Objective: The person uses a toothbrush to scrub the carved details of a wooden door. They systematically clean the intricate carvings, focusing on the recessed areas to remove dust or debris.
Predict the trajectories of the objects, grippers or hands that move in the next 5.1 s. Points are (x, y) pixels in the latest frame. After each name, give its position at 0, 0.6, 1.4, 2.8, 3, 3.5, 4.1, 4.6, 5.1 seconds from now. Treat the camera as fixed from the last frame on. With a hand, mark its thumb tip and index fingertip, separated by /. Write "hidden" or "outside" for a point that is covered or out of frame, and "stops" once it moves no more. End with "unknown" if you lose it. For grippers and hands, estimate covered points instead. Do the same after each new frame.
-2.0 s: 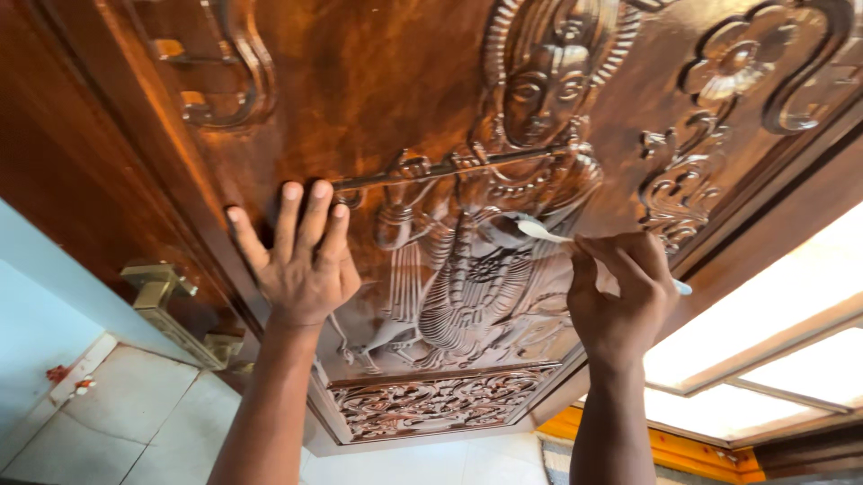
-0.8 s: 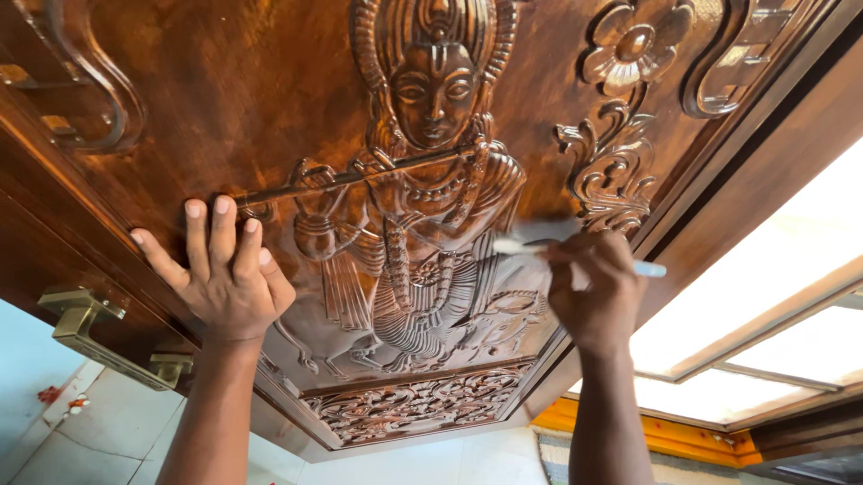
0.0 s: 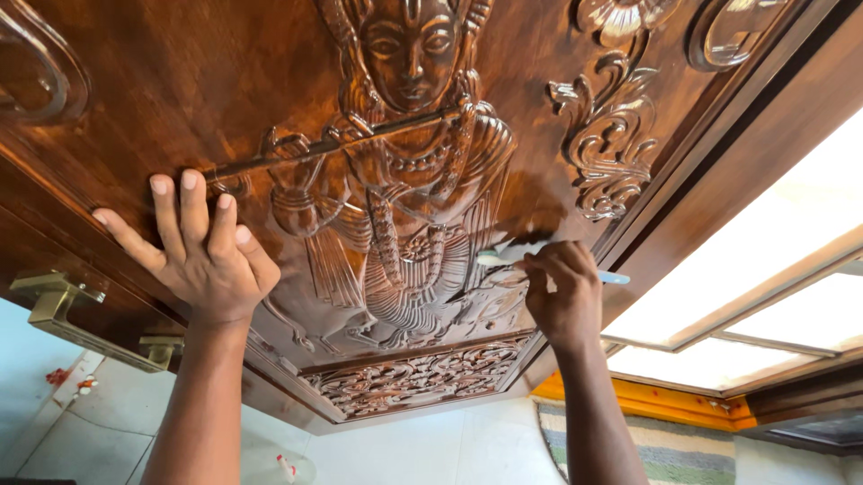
white and light blue toothbrush: (553, 268) (518, 305) (495, 322) (509, 322) (514, 322) (508, 321) (489, 336) (496, 335) (511, 329)
left hand: (231, 227)/(226, 188) (230, 231)/(221, 193) (228, 232)/(221, 191) (233, 223)/(213, 189) (233, 225)/(215, 190) (231, 229)/(217, 194) (228, 227)/(207, 193) stops
right hand: (533, 259)/(523, 263) (502, 299)/(498, 298) (484, 317)/(485, 312) (495, 313)/(495, 315) (498, 312)/(495, 315) (492, 311)/(487, 312) (477, 332)/(469, 332) (481, 330)/(474, 333) (494, 321)/(490, 326)

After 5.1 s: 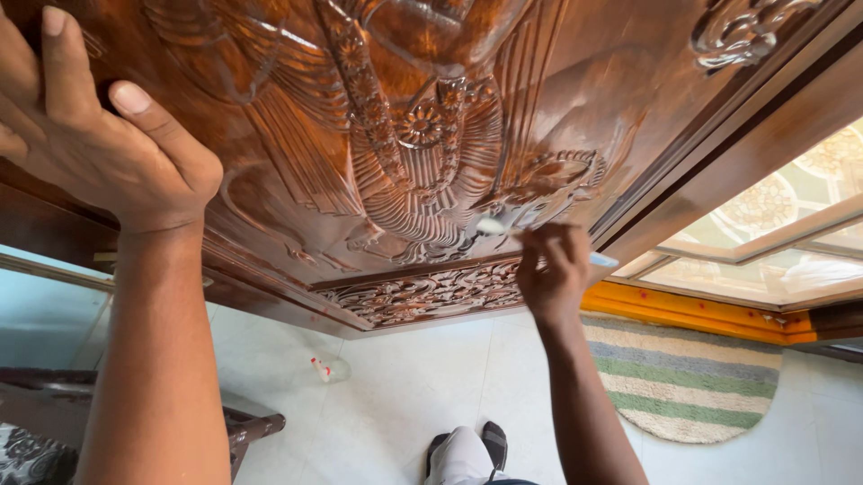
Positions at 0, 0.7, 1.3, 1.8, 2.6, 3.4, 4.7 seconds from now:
white and light blue toothbrush: (545, 244) (540, 256) (540, 259) (551, 254) (549, 251) (538, 250) (532, 260)
left hand: (120, 89)/(61, 21) (120, 93)/(58, 28) (128, 104)/(81, 56) (126, 94)/(73, 50) (125, 86)/(63, 25) (127, 91)/(95, 74) (139, 86)/(87, 39)
right hand: (524, 234)/(518, 240) (519, 251)/(514, 249) (526, 253)/(525, 254) (536, 243)/(538, 244) (530, 244)/(532, 244) (525, 245)/(524, 242) (518, 255)/(514, 256)

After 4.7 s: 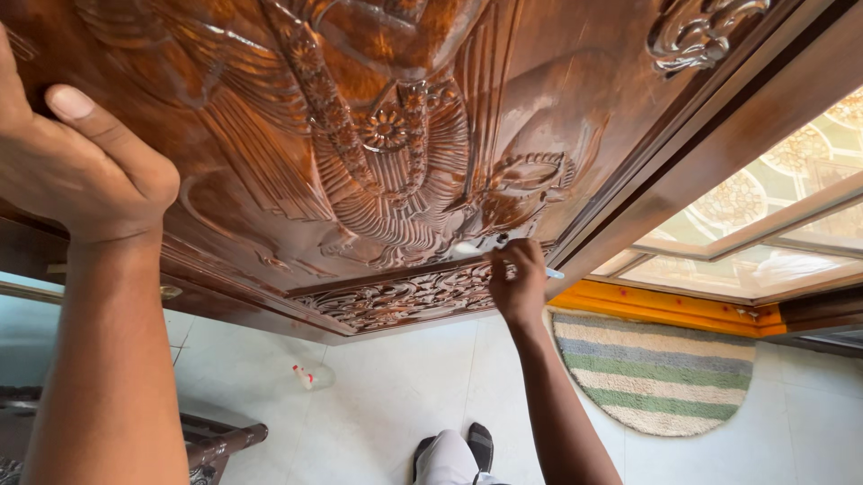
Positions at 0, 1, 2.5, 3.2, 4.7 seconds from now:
white and light blue toothbrush: (508, 260) (495, 257) (535, 229) (553, 203) (534, 204)
left hand: (74, 95)/(7, 45) (47, 87)/outside (40, 79)/outside (34, 82)/outside (20, 81)/outside
right hand: (495, 255)/(491, 256) (483, 255)/(476, 255) (516, 221)/(517, 223) (538, 192)/(534, 202) (542, 194)/(530, 192)

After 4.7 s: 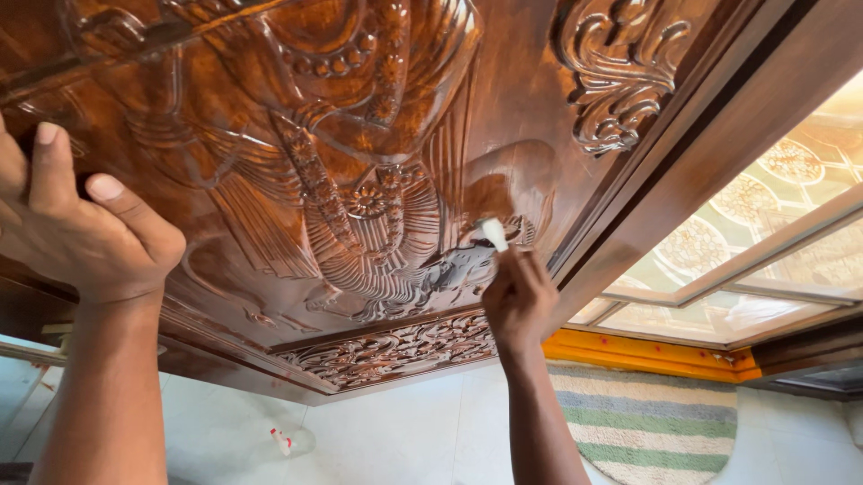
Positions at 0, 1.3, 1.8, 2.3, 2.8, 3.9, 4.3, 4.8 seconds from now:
white and light blue toothbrush: (511, 263) (535, 257) (533, 256) (552, 259) (545, 254) (524, 273) (552, 257) (539, 263)
left hand: (95, 176)/(55, 123) (110, 180)/(73, 132) (97, 180)/(55, 128) (101, 176)/(68, 130) stops
right hand: (517, 254)/(507, 252) (527, 255)/(520, 251) (531, 246)/(527, 241) (540, 243)/(528, 246) (541, 236)/(526, 237) (529, 259)/(512, 255) (548, 252)/(539, 246) (545, 251)/(535, 247)

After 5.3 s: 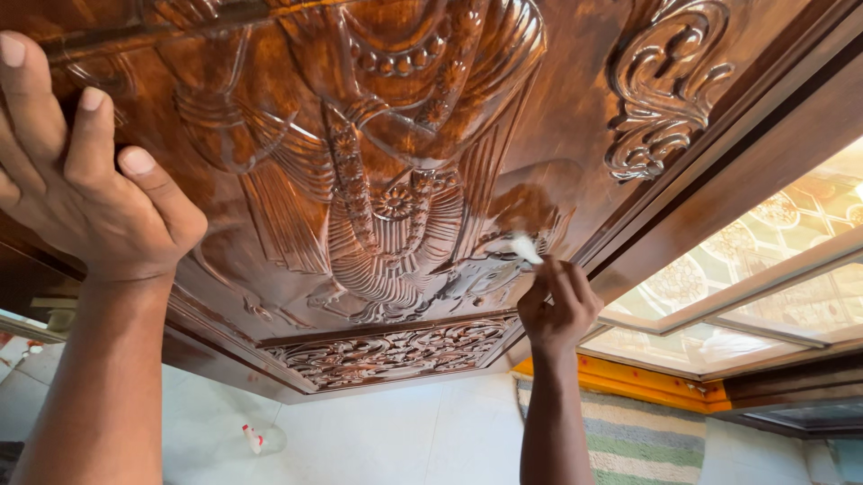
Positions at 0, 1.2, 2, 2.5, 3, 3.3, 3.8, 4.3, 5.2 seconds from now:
white and light blue toothbrush: (552, 273) (571, 255) (559, 264) (550, 268) (547, 267) (536, 275) stops
left hand: (127, 153)/(98, 95) (114, 145)/(88, 89) (121, 147)/(95, 88) (111, 152)/(92, 89) (122, 151)/(99, 90) (109, 158)/(86, 82) (115, 154)/(90, 85) (111, 159)/(91, 86) (116, 157)/(95, 92)
right hand: (550, 264)/(539, 259) (570, 243)/(556, 243) (561, 256)/(550, 250) (548, 259)/(544, 256) (546, 259)/(541, 252) (537, 265)/(533, 259) (537, 262)/(535, 255) (537, 267)/(534, 259) (534, 267)/(530, 262)

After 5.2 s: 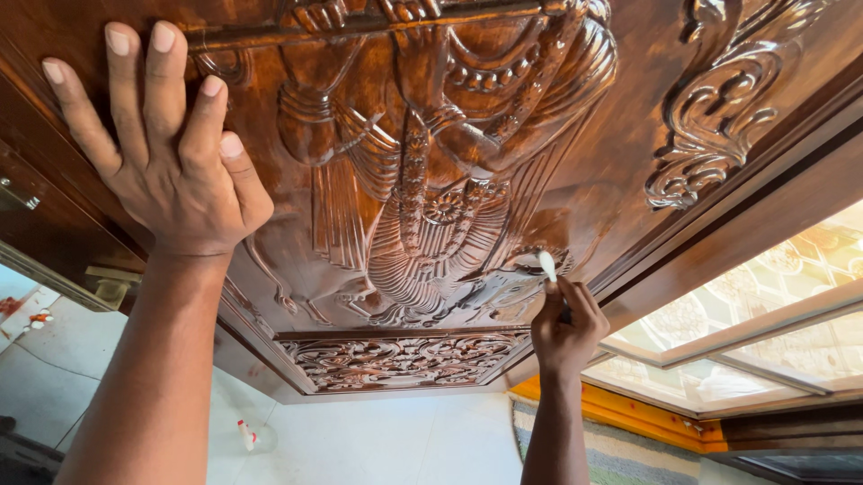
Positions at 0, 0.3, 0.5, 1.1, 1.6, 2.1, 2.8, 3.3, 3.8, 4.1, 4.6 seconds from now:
white and light blue toothbrush: (560, 291) (567, 288) (569, 286) (561, 290) (570, 294) (570, 296) (574, 292) (577, 282) (575, 292) (580, 301) (566, 291)
left hand: (216, 134)/(214, 74) (215, 133)/(213, 73) (211, 133)/(213, 70) (213, 129)/(209, 73) (213, 133)/(207, 77) (212, 129)/(205, 74) (214, 131)/(207, 76) (207, 130)/(205, 66) (246, 133)/(206, 60) (240, 137)/(193, 62) (261, 157)/(212, 99)

